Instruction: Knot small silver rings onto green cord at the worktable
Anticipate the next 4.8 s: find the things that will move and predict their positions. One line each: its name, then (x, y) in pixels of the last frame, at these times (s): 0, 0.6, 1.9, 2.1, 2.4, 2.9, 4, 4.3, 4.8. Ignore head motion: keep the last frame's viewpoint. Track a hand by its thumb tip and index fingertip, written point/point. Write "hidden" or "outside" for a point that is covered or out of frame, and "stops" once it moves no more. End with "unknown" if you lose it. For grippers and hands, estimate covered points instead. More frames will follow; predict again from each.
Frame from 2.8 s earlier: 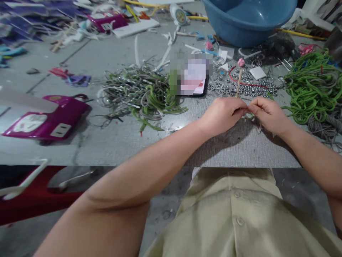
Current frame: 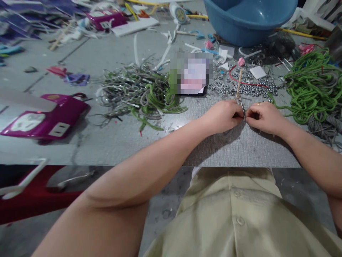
right hand: (247, 120)/(250, 122) (254, 116)/(255, 116) (256, 116)/(266, 123) (268, 103)/(270, 110) (256, 124)/(248, 126) (248, 126)/(248, 129) (245, 122)/(244, 123) (246, 117)/(245, 121) (245, 121)/(247, 116)

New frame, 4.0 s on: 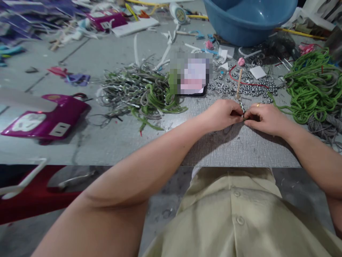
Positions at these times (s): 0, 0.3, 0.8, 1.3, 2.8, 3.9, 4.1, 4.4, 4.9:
left hand: (239, 119)/(241, 120) (239, 118)/(241, 120) (240, 119)/(242, 119) (235, 123)/(248, 127) (236, 124)/(247, 127) (235, 129)/(247, 134) (233, 126)/(247, 127) (235, 126)/(244, 128) (237, 133)/(250, 136)
right hand: (245, 122)/(244, 123) (246, 117)/(245, 121) (245, 121)/(247, 116) (249, 125)/(246, 117) (250, 116)/(245, 117) (252, 109)/(249, 111) stops

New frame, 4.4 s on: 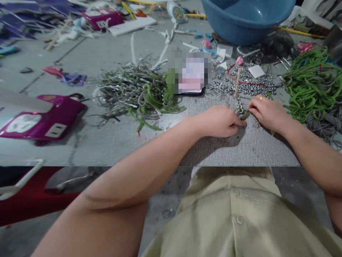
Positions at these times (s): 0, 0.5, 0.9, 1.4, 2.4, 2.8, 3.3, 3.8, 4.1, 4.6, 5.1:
left hand: (233, 126)/(243, 127) (236, 133)/(249, 135) (235, 130)/(248, 132) (229, 116)/(237, 116) (239, 115)/(238, 120) (236, 114)/(238, 117) (236, 117)/(239, 117) (235, 117)/(239, 116) (235, 117)/(240, 121) (237, 119)/(240, 120) (235, 117)/(237, 123)
right hand: (251, 109)/(248, 110) (250, 107)/(248, 109) (251, 107)/(248, 110) (235, 127)/(232, 129) (246, 107)/(244, 109) (241, 118)/(240, 119) (241, 121)/(242, 122) (243, 123)/(242, 121) (243, 123)/(242, 121) (244, 120)/(244, 119) (243, 123)/(242, 123)

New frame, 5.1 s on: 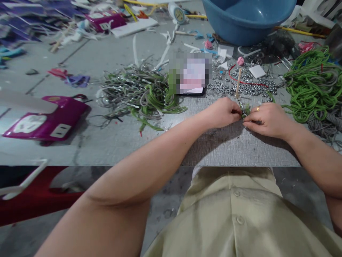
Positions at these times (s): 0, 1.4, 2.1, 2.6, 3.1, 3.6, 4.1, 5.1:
left hand: (236, 117)/(238, 123) (236, 120)/(240, 121) (238, 120)/(240, 122) (244, 120)/(239, 119) (241, 118)/(239, 111) (244, 119)/(238, 99) (244, 120)/(238, 99) (236, 113)/(239, 110)
right hand: (244, 123)/(243, 124) (248, 131)/(242, 133) (249, 135)/(245, 138) (248, 116)/(240, 104) (247, 119)/(241, 107) (243, 121)/(242, 104) (242, 120)/(251, 97) (253, 109)/(249, 98)

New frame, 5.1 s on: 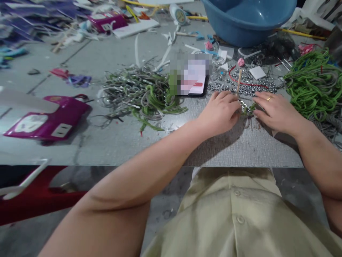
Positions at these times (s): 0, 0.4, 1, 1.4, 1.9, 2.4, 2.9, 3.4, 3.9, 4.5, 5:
green and grey cord with silver rings: (246, 110) (246, 111) (247, 111) (247, 112) (246, 112) (246, 112) (244, 111) (245, 113) (245, 113) (239, 114) (239, 116)
left hand: (236, 113)/(239, 111) (236, 114)/(237, 117) (222, 116)/(222, 122) (217, 117)/(216, 125) (216, 119)/(214, 126) (243, 120)/(237, 117) (238, 118)/(238, 118) (231, 117)/(231, 120) (227, 125)/(224, 131) (231, 109)/(233, 107) (232, 118)/(233, 116)
right hand: (253, 110)/(249, 99) (256, 106)/(251, 108) (263, 104)/(260, 109) (265, 104)/(261, 107) (266, 103)/(264, 106) (248, 120)/(250, 119) (248, 117)/(249, 118) (258, 121)/(258, 124) (266, 132)/(269, 134) (248, 111)/(234, 103) (244, 113)/(235, 111)

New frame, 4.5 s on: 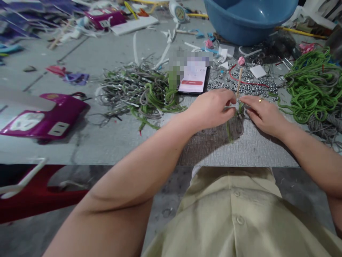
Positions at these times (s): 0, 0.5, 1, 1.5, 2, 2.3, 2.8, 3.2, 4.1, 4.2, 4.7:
left hand: (231, 108)/(233, 106) (232, 117)/(234, 116) (228, 116)/(233, 118) (228, 113)/(236, 116) (231, 116)/(232, 116) (229, 116)/(230, 119) (239, 118)/(232, 114) (236, 120)/(234, 120) (238, 120)/(233, 119) (239, 120)/(233, 118) (234, 126)/(236, 131)
right hand: (248, 110)/(235, 102) (245, 112)/(236, 111) (247, 113)/(244, 116) (251, 114)/(245, 117) (249, 113)/(246, 116) (250, 113)/(249, 117) (248, 117)/(248, 119) (253, 128)/(253, 131) (254, 129)/(254, 132) stops

